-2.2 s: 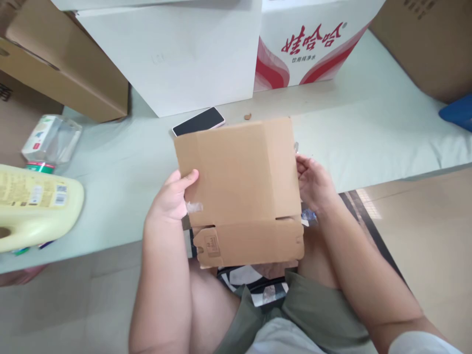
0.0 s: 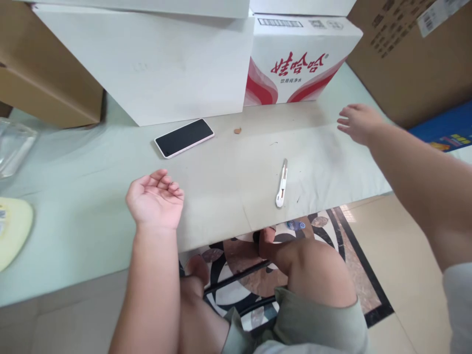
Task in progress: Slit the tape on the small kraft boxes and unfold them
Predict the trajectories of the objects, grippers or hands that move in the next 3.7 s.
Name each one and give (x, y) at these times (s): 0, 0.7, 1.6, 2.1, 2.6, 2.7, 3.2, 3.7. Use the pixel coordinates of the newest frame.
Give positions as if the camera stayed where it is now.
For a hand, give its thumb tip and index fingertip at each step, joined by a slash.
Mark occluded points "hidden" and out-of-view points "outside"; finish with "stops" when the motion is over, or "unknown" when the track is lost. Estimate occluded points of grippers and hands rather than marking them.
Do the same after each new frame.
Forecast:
small kraft box: (48, 79) (48, 79) (103, 119) (225, 189) (234, 182) (237, 182) (249, 184) (247, 184)
left hand: (151, 177)/(159, 173) (39, 223)/(41, 220) outside/(4, 230) (92, 200)/(123, 185) (166, 172)/(179, 176) (174, 175)/(170, 173) (190, 187)/(175, 163) (189, 187)/(200, 172)
right hand: (337, 110)/(339, 108) (136, 113)/(129, 100) (51, 133)/(65, 147) (266, 215)/(271, 190) (291, 232)/(276, 190) (280, 224)/(276, 191) (289, 206)/(308, 156) (290, 201)/(282, 178)

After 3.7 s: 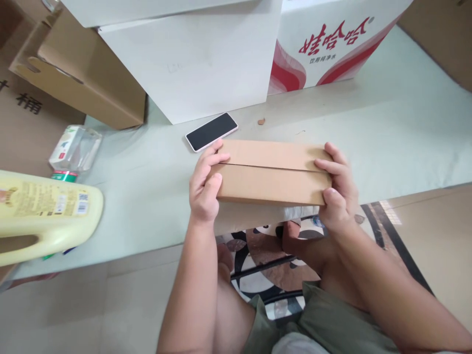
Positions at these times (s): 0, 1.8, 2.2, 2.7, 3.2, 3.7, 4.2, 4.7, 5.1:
small kraft box: (271, 175) (225, 143) (223, 151) (262, 156) (264, 157) (264, 156) stops
white utility knife: (312, 173) (312, 173) (312, 173) (312, 173) (312, 173) (326, 157) (399, 161) (359, 248) (336, 245)
left hand: (220, 173)/(229, 160) (195, 188)/(204, 178) (198, 179)/(215, 166) (257, 184)/(245, 161) (265, 206)/(284, 182) (266, 209)/(280, 181) (266, 205)/(286, 182) (278, 210)/(287, 189) (280, 208)/(287, 188)
right hand: (322, 190)/(314, 165) (305, 178)/(295, 139) (305, 185)/(283, 163) (309, 200)/(298, 184) (298, 184)/(294, 170) (324, 168)/(311, 164) (414, 149)/(386, 162) (349, 247)/(327, 239) (310, 237)/(313, 252)

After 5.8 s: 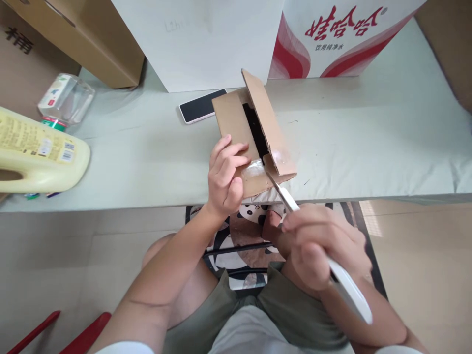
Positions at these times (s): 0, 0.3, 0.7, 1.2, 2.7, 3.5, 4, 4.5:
small kraft box: (252, 136) (250, 137) (235, 133) (240, 134) (215, 144) (232, 146) (468, 133) (425, 12)
white utility knife: (321, 246) (310, 161) (297, 161) stops
left hand: (241, 181)/(252, 166) (237, 180)/(246, 167) (216, 171)/(221, 157) (189, 150)/(196, 136) (164, 141)/(171, 142) (173, 133)/(181, 135) (176, 134)/(187, 140) (186, 126)/(193, 135)
right hand: (303, 245)/(288, 248) (287, 164)/(297, 152) (275, 182)/(274, 162) (267, 172)/(274, 148) (282, 159)/(282, 167) (287, 159)/(290, 160) outside (412, 82)/(430, 75)

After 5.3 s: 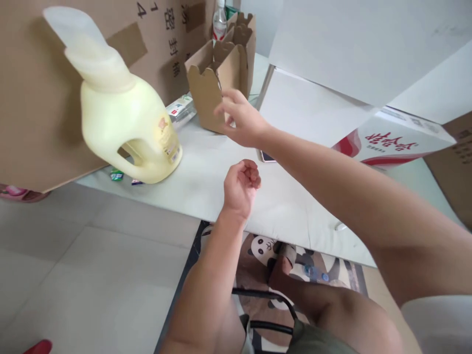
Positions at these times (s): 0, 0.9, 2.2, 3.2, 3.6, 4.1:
small kraft box: (215, 87) (272, 190) (292, 209) (308, 212) (307, 211) (297, 207)
large plain white box: (361, 47) (361, 47) (351, 47) (354, 32) (359, 29) (384, 88)
left hand: (245, 160)/(253, 169) (234, 153)/(227, 140) (263, 145)/(258, 156) (279, 154)/(275, 151) (278, 154)/(274, 153) (276, 154)/(269, 153)
right hand: (227, 127)/(218, 119) (351, 223)/(344, 230) (381, 98)/(369, 103) (293, 69)/(274, 51) (292, 73)/(273, 49) unknown

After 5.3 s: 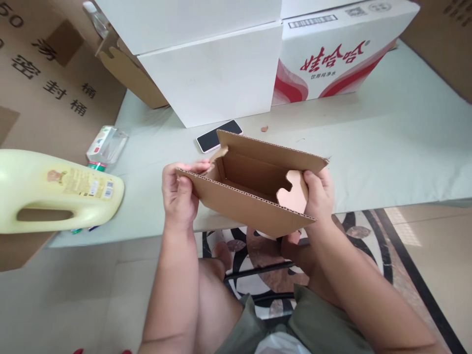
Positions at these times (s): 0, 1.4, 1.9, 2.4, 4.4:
small kraft box: (254, 185) (242, 177) (257, 170) (264, 158) (271, 155)
white utility knife: (316, 168) (316, 168) (316, 168) (316, 168) (320, 223)
left hand: (182, 179)/(190, 171) (179, 165)/(188, 166) (213, 166)/(229, 173) (248, 178)/(245, 174) (268, 193)/(274, 174)
right hand: (303, 169)/(300, 167) (277, 206)/(276, 169) (291, 188)/(289, 161) (292, 191)/(287, 162) (321, 232)/(311, 230)

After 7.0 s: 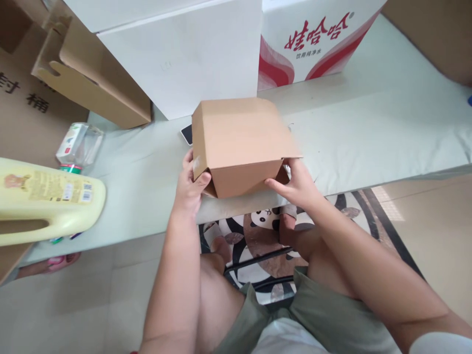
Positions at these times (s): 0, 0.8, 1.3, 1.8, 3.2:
small kraft box: (243, 148) (236, 172) (221, 157) (220, 159) hidden
right hand: (265, 179)/(273, 158) (307, 155)/(306, 167) (290, 161)/(291, 166) (296, 152)/(293, 152) unknown

